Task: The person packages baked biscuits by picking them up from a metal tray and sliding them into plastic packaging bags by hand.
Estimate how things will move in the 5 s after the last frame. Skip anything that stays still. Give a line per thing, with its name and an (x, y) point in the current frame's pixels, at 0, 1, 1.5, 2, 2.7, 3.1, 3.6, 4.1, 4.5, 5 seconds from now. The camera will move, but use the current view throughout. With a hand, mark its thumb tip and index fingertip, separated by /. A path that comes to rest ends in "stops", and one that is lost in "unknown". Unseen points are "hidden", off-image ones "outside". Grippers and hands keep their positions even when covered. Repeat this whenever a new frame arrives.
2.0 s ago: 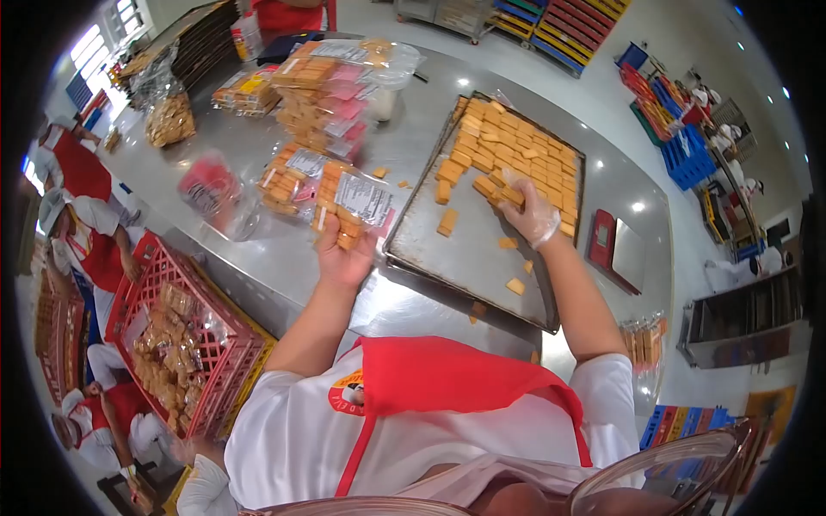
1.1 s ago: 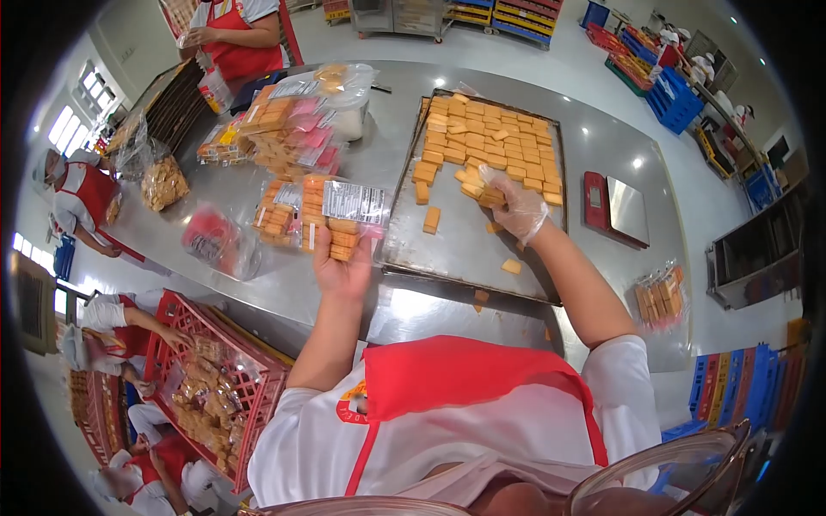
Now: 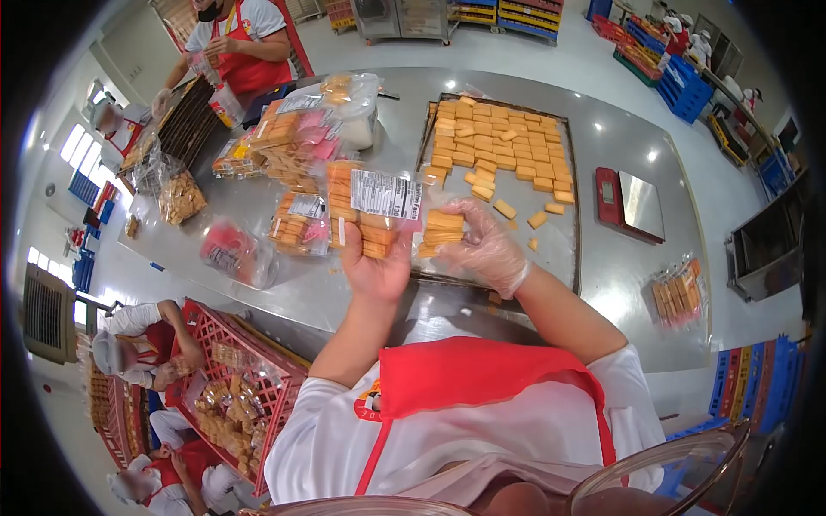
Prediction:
clear labeled bag of biscuits: (374, 209) (404, 223) (411, 225) (415, 226) (411, 230) (439, 255) (432, 257) (443, 261) (437, 257) (436, 254)
stacked handful of biscuits: (443, 231) (468, 211) hidden hidden hidden hidden hidden hidden hidden hidden
left hand: (348, 223)/(365, 196) (384, 240)/(395, 209) (394, 246)/(404, 214) (409, 251)/(416, 214) (416, 257)/(419, 221) (398, 250)/(397, 207) (382, 231)/(401, 213) (377, 242)/(405, 220) (408, 262)/(428, 234) (423, 260)/(408, 219)
right hand: (443, 254)/(445, 211) (460, 235)/(474, 193) (470, 224)/(467, 197) (470, 219)/(474, 189) (443, 242)/(438, 197) (474, 232)/(455, 213) (462, 277)/(455, 253) (466, 253)/(466, 249) (496, 270)/(490, 243) (475, 261)/(463, 238)

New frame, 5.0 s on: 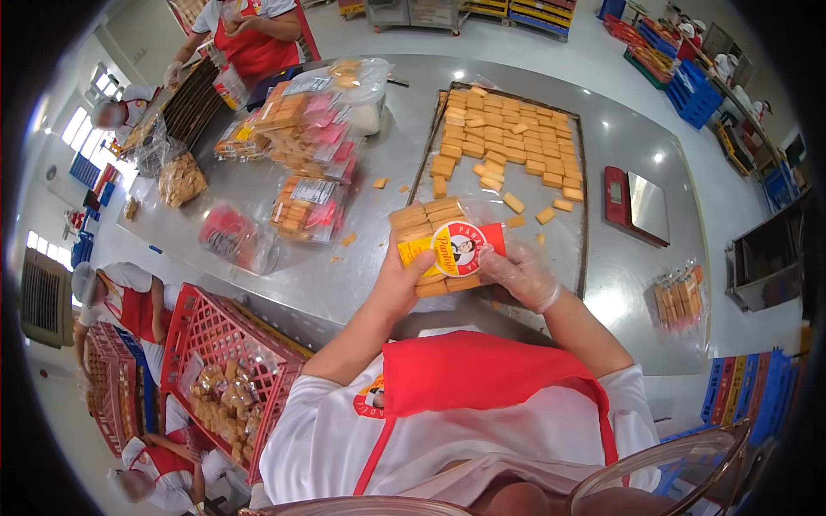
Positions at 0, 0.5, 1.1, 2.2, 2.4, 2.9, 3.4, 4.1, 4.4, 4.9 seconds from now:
clear labeled bag of biscuits: (445, 246) (459, 246) (448, 290) (654, 210) (651, 218) (654, 222) (654, 219) (654, 219) (644, 211) (470, 137)
left hand: (431, 251)/(416, 208) (447, 257)/(421, 201) (428, 269)/(425, 224) (318, 234)/(314, 222) (331, 241)/(332, 235) (341, 240)/(346, 241) (338, 243)/(340, 254) (342, 247)/(342, 256) (281, 233)/(266, 228) (298, 229)/(269, 223)
right hand: (485, 254)/(472, 230) (507, 224)/(486, 218) (493, 296)/(493, 272) (670, 227)/(662, 222) (659, 239)/(648, 238) (654, 239)/(642, 242) (612, 263)/(609, 285) (650, 238)/(623, 243) (653, 227)/(643, 228) (512, 137)/(504, 147)

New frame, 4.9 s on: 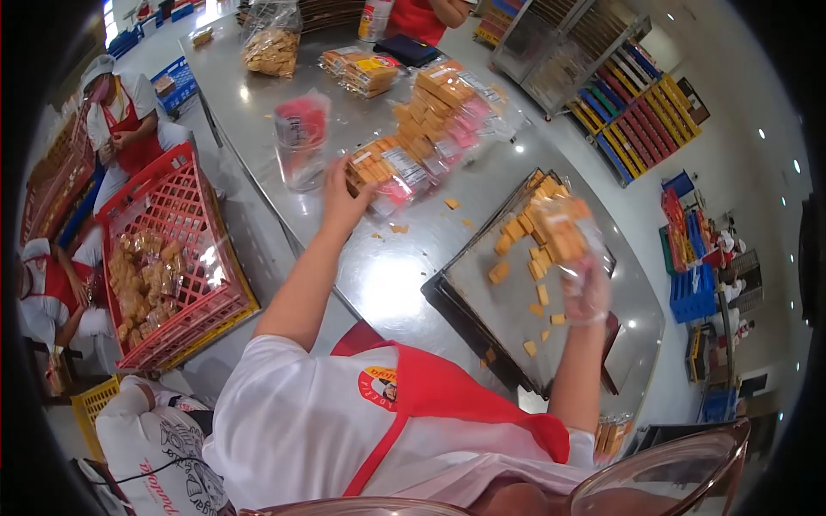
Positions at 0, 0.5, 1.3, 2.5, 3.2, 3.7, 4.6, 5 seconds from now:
clear labeled bag of biscuits: (565, 232) (388, 162) (396, 171) (387, 162) stops
bundle of empty pink-printed bags: (302, 139) (302, 139) (302, 139) (301, 128) (257, 76) (256, 84) stops
clear labeled bag of biscuits: hidden hidden (347, 102) (347, 102) (347, 102) (330, 101) (347, 197) (369, 203)
left hand: (371, 187)/(350, 160) (375, 194)/(343, 158) (367, 182)/(358, 161) (325, 162)/(308, 133) (295, 90)/(293, 72) (310, 99)/(313, 95) (289, 127)/(328, 133) (361, 210)/(357, 175)
right hand: (597, 256)/(585, 258) (419, 161)/(404, 174) (490, 202)/(494, 193) (494, 231)/(497, 222) (551, 259)/(555, 255) (563, 269)/(566, 263) (368, 164)/(362, 143) (378, 175)/(366, 153)

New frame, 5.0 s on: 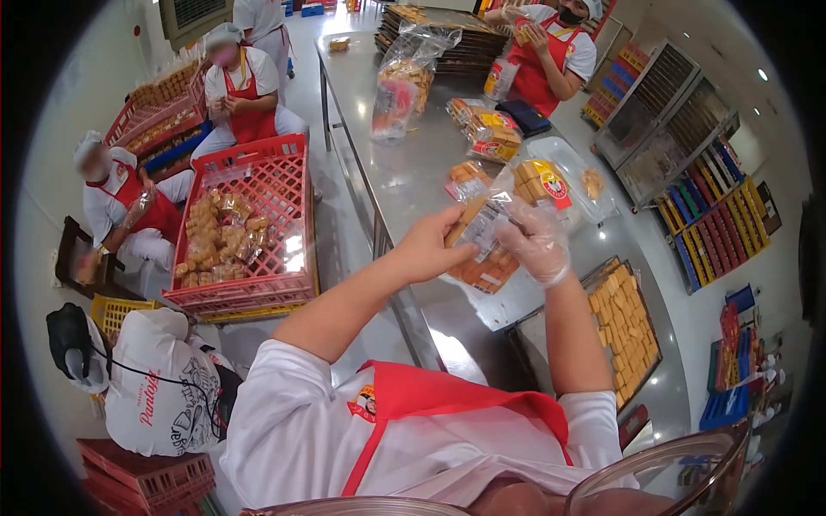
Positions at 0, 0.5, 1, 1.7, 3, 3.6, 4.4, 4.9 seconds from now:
clear labeled bag of biscuits: (484, 244) (471, 295) (452, 291) (459, 295) (474, 245) (506, 211) (576, 160) (576, 160)
clear labeled bag of biscuits: (469, 181) (469, 181) (469, 181) (469, 181) (469, 181) (469, 181) (479, 183) (445, 182)
left hand: (478, 247)/(480, 218) (469, 241)/(465, 247) (458, 225)/(457, 234) (472, 242)/(464, 246) (456, 242)/(442, 223) (481, 211)/(459, 173) (482, 189)/(487, 173) (443, 194)/(452, 162)
right hand: (501, 224)/(494, 203) (476, 271)/(473, 267) (476, 252)/(480, 235) (473, 299)/(464, 272) (503, 231)/(498, 235) (515, 227)/(509, 220) (584, 208)/(582, 215) (615, 231)/(614, 234)

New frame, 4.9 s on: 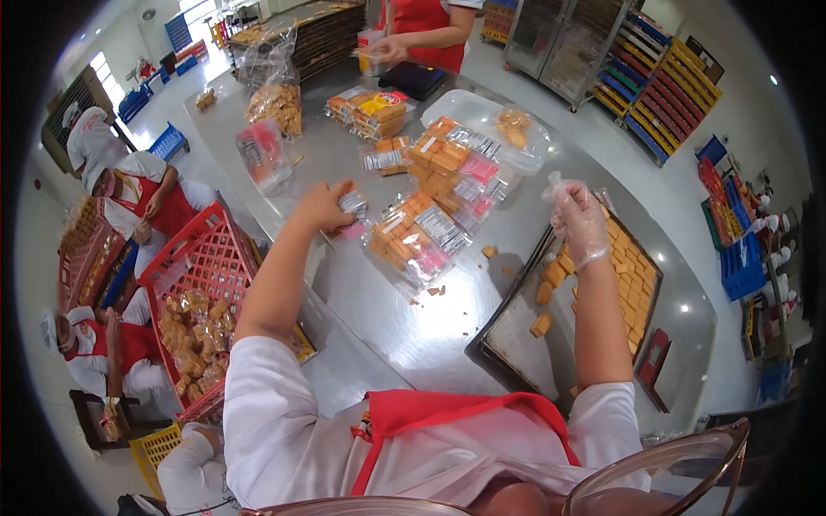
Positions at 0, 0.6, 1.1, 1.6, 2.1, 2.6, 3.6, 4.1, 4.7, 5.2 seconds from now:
clear labeled bag of biscuits: (346, 210) (466, 133) (457, 146) (457, 146) (457, 146) (457, 146) hidden hidden hidden hidden
clear labeled bag of biscuits: (386, 156) (386, 156) (397, 158) (376, 182) (355, 189) (451, 91) (466, 134) stops
left hand: (351, 223)/(346, 181) (490, 139)/(463, 111) (399, 172)/(393, 152) (371, 187)/(385, 167) (367, 200)/(356, 171) (468, 97)/(445, 63) outside unknown
right hand: (559, 192)/(560, 194) (525, 181)/(528, 182) (629, 228)/(626, 229) (623, 248)/(623, 253) (631, 277)/(630, 278) (653, 327)/(653, 328) (646, 384)/(647, 380) (646, 388)/(650, 383) (643, 389)/(646, 386) (644, 393)/(645, 390)

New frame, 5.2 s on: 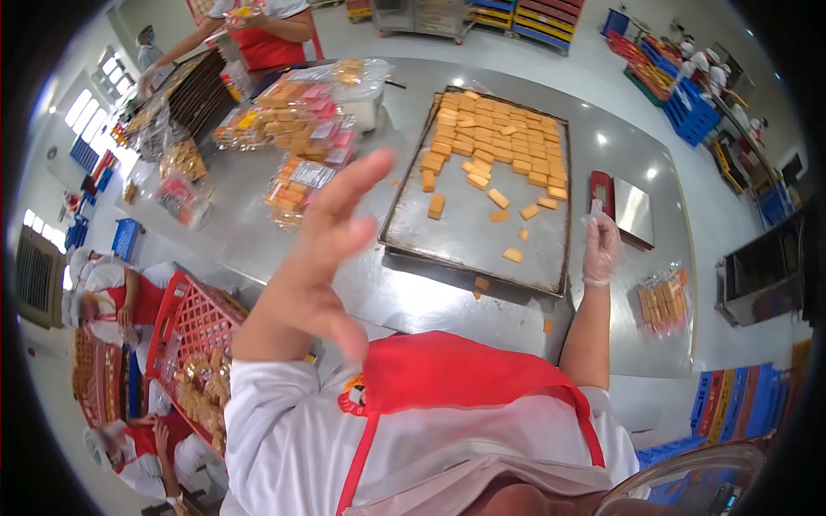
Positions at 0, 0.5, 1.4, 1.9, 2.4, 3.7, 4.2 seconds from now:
bundle of empty pink-printed bags: (183, 200) (183, 200) (183, 200) (183, 200) hidden (186, 186) (233, 207)
small handful of biscuits: hidden (428, 207) (426, 185) (548, 238) (629, 283) (618, 262) (578, 181)
left hand: (349, 373)/(373, 222) (327, 271)/(330, 264) (357, 273)/(355, 268) (357, 272)/(358, 268) (442, 266)/(451, 263) (195, 196)/(190, 198) (206, 202)/(198, 198)
right hand: (591, 226)/(593, 223) (458, 199)/(450, 193) (419, 190)/(426, 180) (432, 202)/(438, 195) (624, 271)/(636, 275) (607, 260)/(619, 256) (573, 192)/(582, 172)

